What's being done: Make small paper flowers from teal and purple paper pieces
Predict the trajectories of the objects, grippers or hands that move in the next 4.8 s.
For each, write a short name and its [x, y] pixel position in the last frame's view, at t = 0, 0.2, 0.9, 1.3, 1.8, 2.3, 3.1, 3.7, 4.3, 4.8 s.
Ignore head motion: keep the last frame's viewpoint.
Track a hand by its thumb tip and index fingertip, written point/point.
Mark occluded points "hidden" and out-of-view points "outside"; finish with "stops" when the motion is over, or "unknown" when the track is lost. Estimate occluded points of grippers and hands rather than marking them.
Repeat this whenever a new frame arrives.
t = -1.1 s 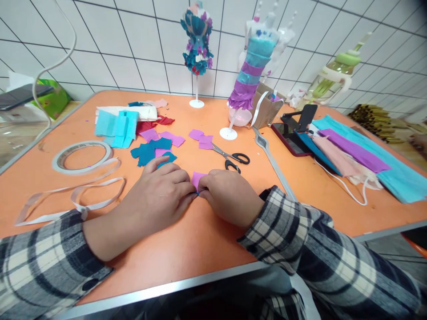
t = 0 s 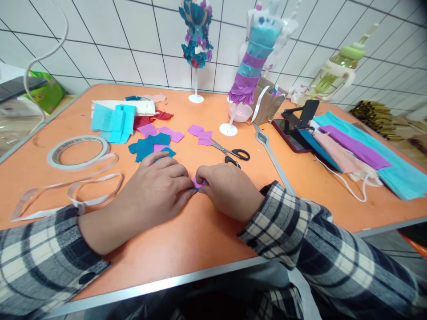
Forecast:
folded purple and teal paper piece: [197, 183] [196, 181] [195, 183] [194, 184] [196, 187] [196, 186] [197, 186] [192, 184] [189, 178] [176, 187]
left hand: [194, 187]/[190, 189] [195, 187]/[190, 190] [196, 187]/[191, 190] [196, 188]/[192, 189] [195, 186]/[190, 190] [193, 187]/[188, 190] [193, 186]/[187, 191] [193, 184]/[190, 179] [186, 179]/[185, 187] [179, 182]/[178, 193]
right hand: [204, 183]/[200, 185] [202, 183]/[203, 189] [200, 184]/[203, 190] [202, 184]/[202, 189] [201, 184]/[202, 188] [202, 184]/[203, 188] [203, 182]/[199, 183] [200, 182]/[200, 186] [193, 176]/[187, 168] [184, 183]/[175, 183]

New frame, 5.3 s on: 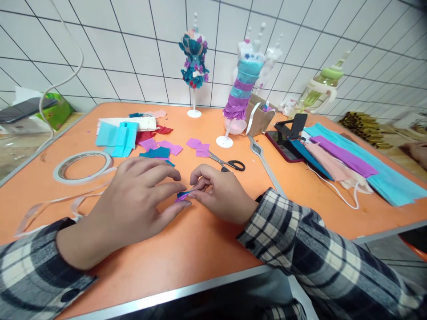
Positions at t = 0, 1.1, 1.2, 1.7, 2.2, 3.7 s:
folded purple and teal paper piece: [182, 196] [173, 177] [173, 177] [176, 185] [182, 209] [189, 198]
left hand: [184, 198]/[184, 190] [173, 171]/[171, 182] [174, 171]/[171, 182] [181, 181]/[174, 195] [191, 200]/[186, 212] [182, 202]/[185, 208]
right hand: [189, 194]/[189, 187] [235, 161]/[233, 164] [235, 165]/[229, 168] [234, 175]/[229, 179] [189, 201]/[186, 204] [222, 174]/[219, 172]

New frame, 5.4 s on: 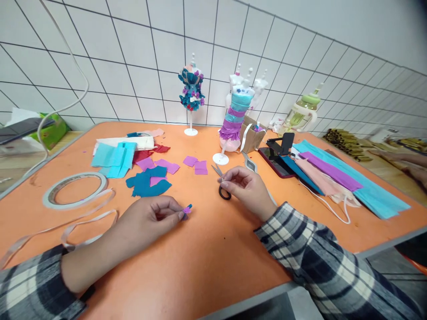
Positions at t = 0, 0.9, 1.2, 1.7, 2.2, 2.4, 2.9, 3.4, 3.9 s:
folded purple and teal paper piece: hidden [185, 204] [186, 205] [183, 207] [184, 217] [181, 225] [179, 220] [179, 214] [185, 210]
right hand: [217, 186]/[223, 185] [172, 219]/[186, 203] [173, 218]/[187, 207] [169, 218]/[185, 205] [179, 223]/[182, 209] [177, 226]/[177, 220] [172, 220]/[184, 220] [170, 219]/[183, 215] [174, 215]/[190, 212]

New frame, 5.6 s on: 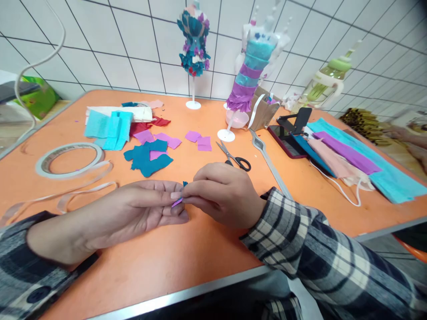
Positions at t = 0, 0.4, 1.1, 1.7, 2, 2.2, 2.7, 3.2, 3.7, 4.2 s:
folded purple and teal paper piece: [179, 199] [176, 199] [180, 196] [182, 199] [180, 204] [179, 206] [186, 183] [185, 192] [169, 176] [162, 165]
black-handled scissors: [231, 158] [231, 158] [231, 158] [231, 158] [231, 158] [231, 158] [231, 158] [231, 158] [227, 159] [225, 142]
left hand: [181, 196]/[188, 198] [178, 199]/[183, 201] [182, 186]/[183, 194] [186, 197]/[184, 205] [184, 201]/[180, 210] [180, 203]/[182, 209] [186, 189]/[186, 194] [185, 192]/[185, 195] [177, 171]/[173, 177] [164, 156]/[168, 160]
right hand: [184, 197]/[181, 196] [191, 190]/[180, 192] [187, 192]/[184, 194] [188, 191]/[185, 193] [184, 197]/[183, 199] [190, 198]/[183, 203] [188, 183]/[190, 179] [183, 190]/[188, 191] [234, 165]/[234, 167] [228, 164]/[225, 153]

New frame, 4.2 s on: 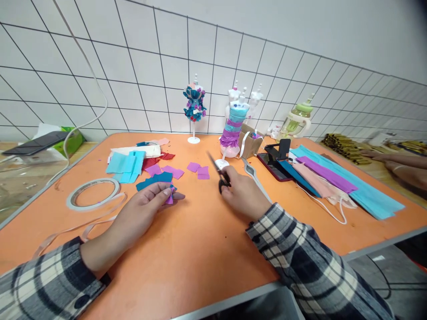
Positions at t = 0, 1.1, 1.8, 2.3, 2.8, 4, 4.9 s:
folded purple and teal paper piece: [171, 195] [178, 204] [186, 226] [194, 217] [191, 213] [179, 200] [177, 196]
black-handled scissors: [220, 173] [192, 210] [199, 202] [208, 191] [206, 196] [194, 214] [201, 199]
left hand: [174, 188]/[175, 190] [184, 200]/[180, 208] [178, 220]/[188, 223] [179, 223]/[186, 195] [189, 215]/[188, 215] [178, 203]/[178, 203] [179, 199]/[175, 197]
right hand: [224, 190]/[221, 181] [190, 234]/[191, 219] [186, 215]/[192, 211] [189, 221]/[199, 198] [185, 217]/[199, 199] [185, 240]/[196, 227] [191, 217]/[195, 208]

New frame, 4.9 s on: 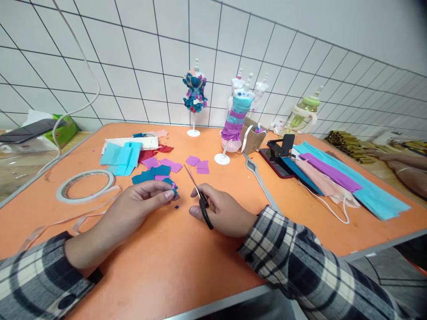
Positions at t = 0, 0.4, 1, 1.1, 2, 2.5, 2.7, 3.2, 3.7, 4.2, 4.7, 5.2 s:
folded purple and teal paper piece: [174, 190] [170, 185] [170, 189] [171, 190] [172, 192] [170, 192] [171, 194] [163, 182] [163, 182] [186, 205] [190, 203] [187, 208]
black-handled scissors: [199, 195] [197, 207] [197, 210] [197, 210] [195, 211] [195, 213] [197, 209] [206, 194] [215, 197] [200, 185] stops
left hand: [176, 194]/[172, 192] [171, 189]/[167, 185] [169, 192]/[154, 182] [170, 192]/[156, 182] [167, 194]/[162, 179] [167, 193]/[166, 179] [169, 194]/[166, 181] [170, 180]/[166, 170] [165, 177]/[168, 173] [189, 203]/[186, 196] [191, 205]/[190, 199] [190, 206]/[187, 204]
right hand: [189, 213]/[193, 204] [191, 230]/[197, 221] [192, 231]/[200, 224] [192, 231]/[199, 224] [190, 233]/[201, 227] [189, 235]/[198, 229] [188, 230]/[198, 225] [208, 207]/[208, 190] [214, 212]/[215, 194] [193, 202]/[195, 201] [192, 201]/[192, 202] [192, 208]/[192, 211]

